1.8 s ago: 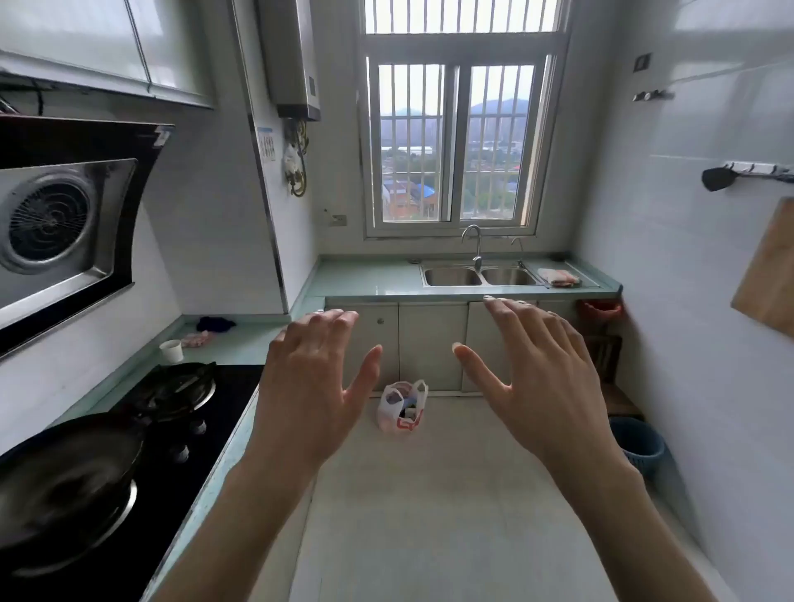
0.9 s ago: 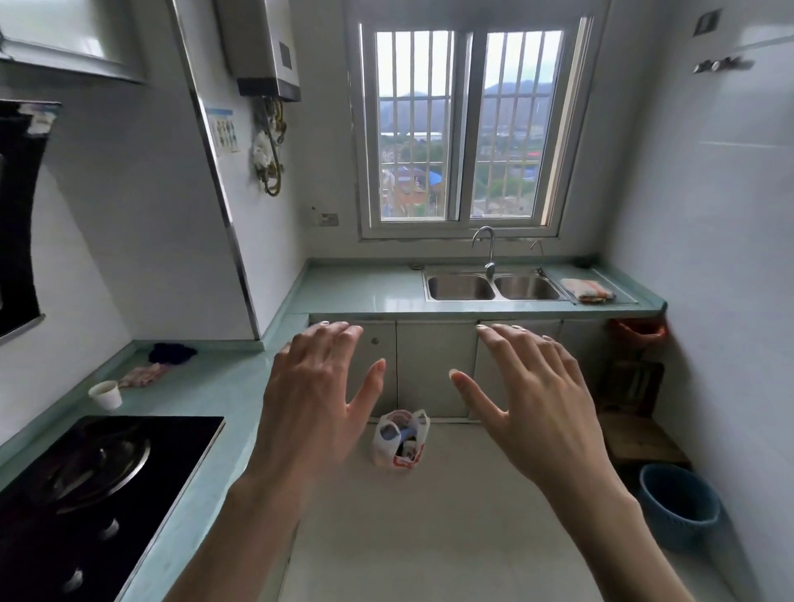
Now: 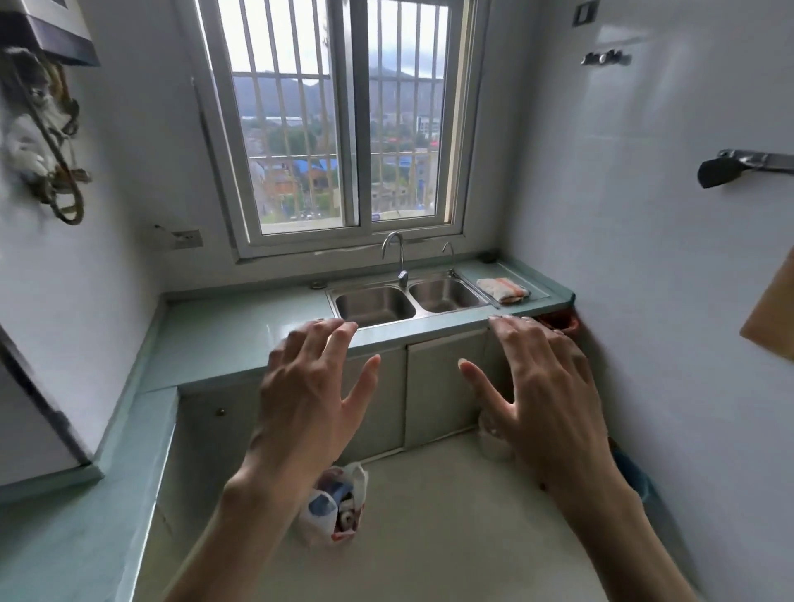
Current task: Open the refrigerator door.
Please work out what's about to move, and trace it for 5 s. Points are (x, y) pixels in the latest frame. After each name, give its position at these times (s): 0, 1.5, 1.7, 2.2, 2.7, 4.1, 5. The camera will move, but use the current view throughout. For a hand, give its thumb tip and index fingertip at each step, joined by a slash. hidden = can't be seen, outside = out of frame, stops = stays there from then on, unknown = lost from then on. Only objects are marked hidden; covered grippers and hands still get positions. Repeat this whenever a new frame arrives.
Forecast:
left hand: (373, 362)/(346, 335) (726, 266)/(721, 253) (765, 259)/(765, 248) outside outside outside outside
right hand: (466, 364)/(498, 321) outside outside outside outside unknown

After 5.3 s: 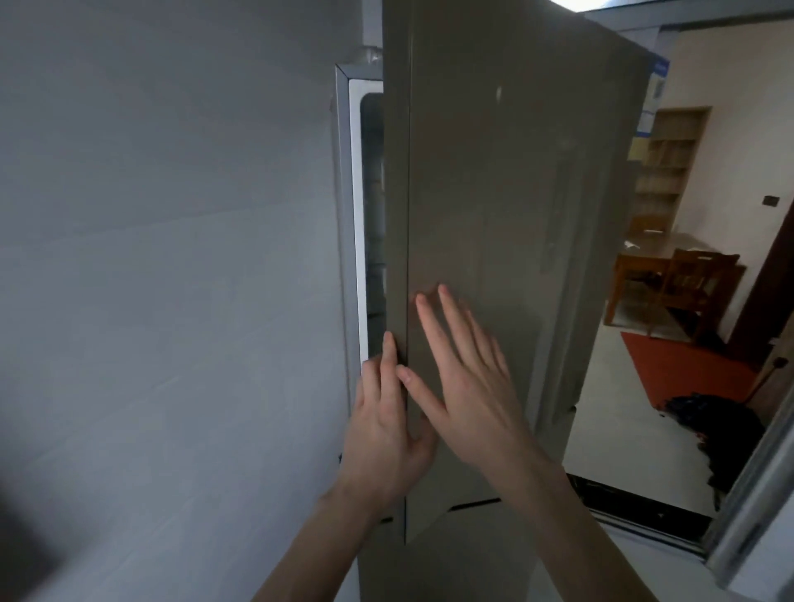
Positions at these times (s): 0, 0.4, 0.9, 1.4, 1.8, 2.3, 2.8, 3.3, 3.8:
grey upper refrigerator door: (509, 236) (578, 269) (711, 295) (768, 300) (777, 282) (779, 268) stops
left hand: (430, 408)/(390, 334) (553, 480)/(539, 397) (586, 412)/(570, 323) (634, 405)/(679, 321) (693, 378)/(755, 318) (792, 359)/(780, 302) outside outside outside
right hand: (402, 368)/(426, 297) (568, 454)/(613, 351) (762, 489)/outside outside outside outside outside outside outside

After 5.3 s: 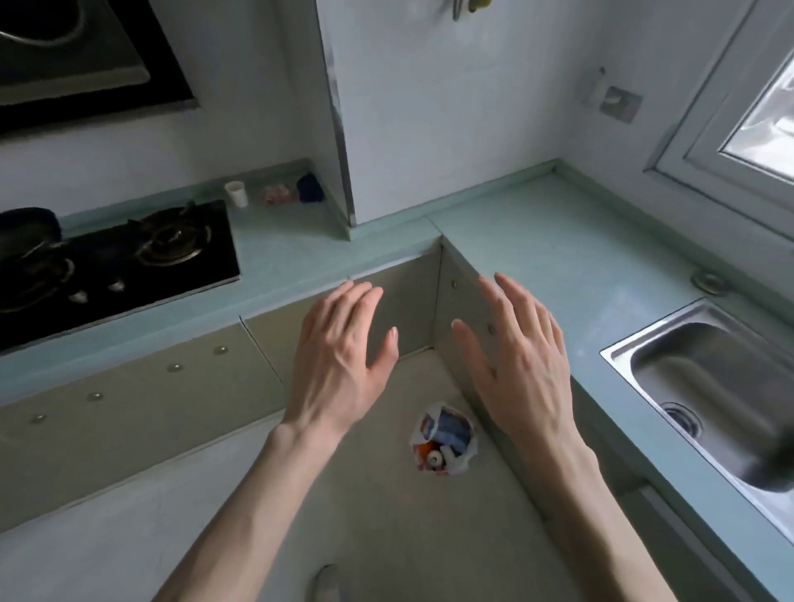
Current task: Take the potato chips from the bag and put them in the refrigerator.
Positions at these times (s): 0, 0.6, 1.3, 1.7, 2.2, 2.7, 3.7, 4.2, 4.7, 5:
blue Lay's potato chip bag: (450, 431) (450, 431) (450, 431) (450, 431) (450, 431) (440, 430) (444, 432) (426, 416) (422, 415) (416, 403)
left hand: (388, 326)/(371, 290) (393, 338)/(394, 312) (417, 411)/(422, 394) (430, 440)/(435, 428) (430, 433)/(434, 425) (431, 430)/(438, 419) (431, 438)/(446, 424) (401, 432)/(417, 424) (409, 417)/(411, 407) (404, 413)/(404, 404)
right hand: (465, 321)/(490, 281) (449, 363)/(477, 342) (441, 427)/(460, 412) (450, 450)/(464, 437) (449, 447)/(458, 430) (442, 454)/(450, 436) (443, 435)/(448, 429) (434, 431)/(445, 405) (428, 432)/(440, 413) (430, 414)/(449, 388)

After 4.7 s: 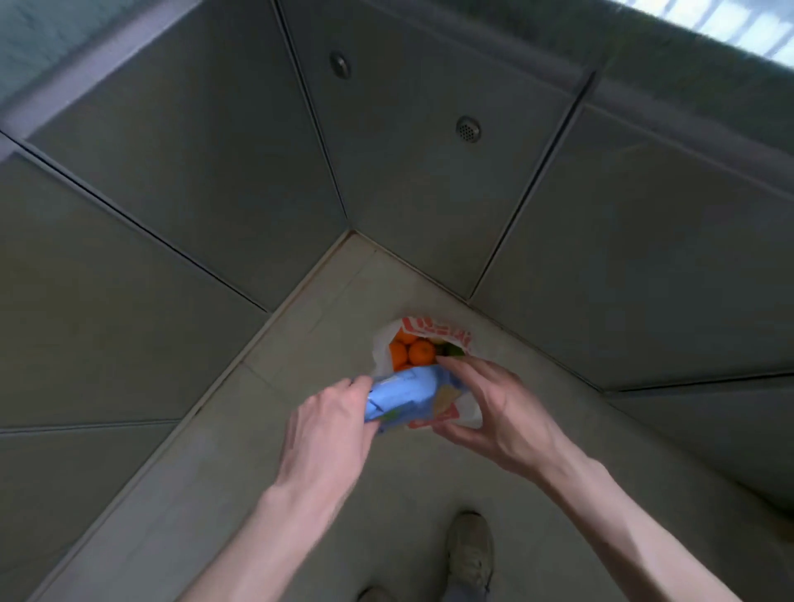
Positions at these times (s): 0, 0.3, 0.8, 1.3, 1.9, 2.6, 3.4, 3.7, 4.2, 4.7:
blue Lay's potato chip bag: (409, 396) (383, 432) hidden hidden hidden hidden hidden hidden hidden hidden
left hand: (380, 410)/(373, 383) (369, 449)/(358, 419) unknown
right hand: (437, 421)/(440, 361) (447, 423)/(459, 320) outside/(532, 220) unknown

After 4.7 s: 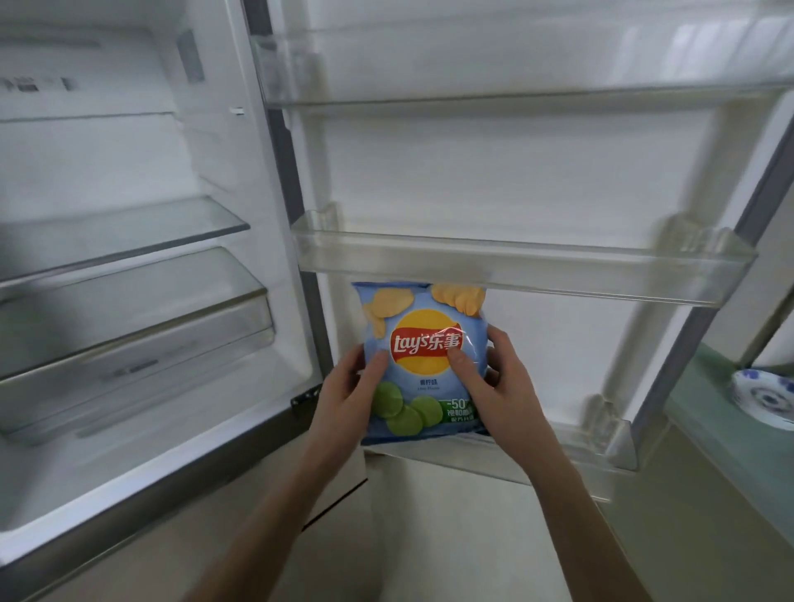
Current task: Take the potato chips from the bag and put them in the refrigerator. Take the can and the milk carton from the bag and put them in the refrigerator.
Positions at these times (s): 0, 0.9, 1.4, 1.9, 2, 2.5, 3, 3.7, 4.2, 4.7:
blue Lay's potato chip bag: (423, 362) (411, 379) (409, 381) (409, 381) (409, 381) (409, 381) hidden hidden hidden hidden
left hand: (387, 356)/(393, 346) (392, 370)/(374, 352) (377, 377)/(354, 354) (404, 413)/(393, 379) (422, 435)/(415, 395) outside unknown
right hand: (453, 351)/(465, 326) (426, 378)/(442, 355) (440, 373)/(466, 347) (466, 428)/(503, 382) (484, 459)/(529, 413) outside unknown

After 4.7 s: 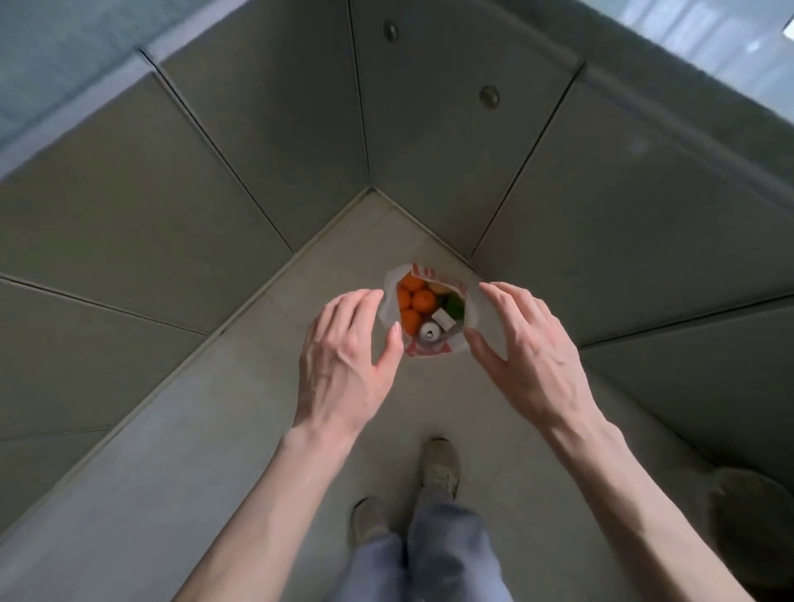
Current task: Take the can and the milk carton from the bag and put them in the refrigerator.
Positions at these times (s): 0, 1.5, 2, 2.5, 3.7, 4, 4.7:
pull-tab drink can: (429, 333) (430, 334) (430, 335) (431, 335) (400, 278) hidden hidden
small white milk carton: (443, 320) (439, 322) (441, 321) (442, 322) (534, 191) hidden hidden
left hand: (389, 325)/(374, 297) (429, 338)/(423, 321) unknown
right hand: (472, 331)/(486, 291) (444, 322)/(446, 311) (444, 324)/(446, 316) (440, 326)/(445, 317) (519, 233)/(532, 178) unknown

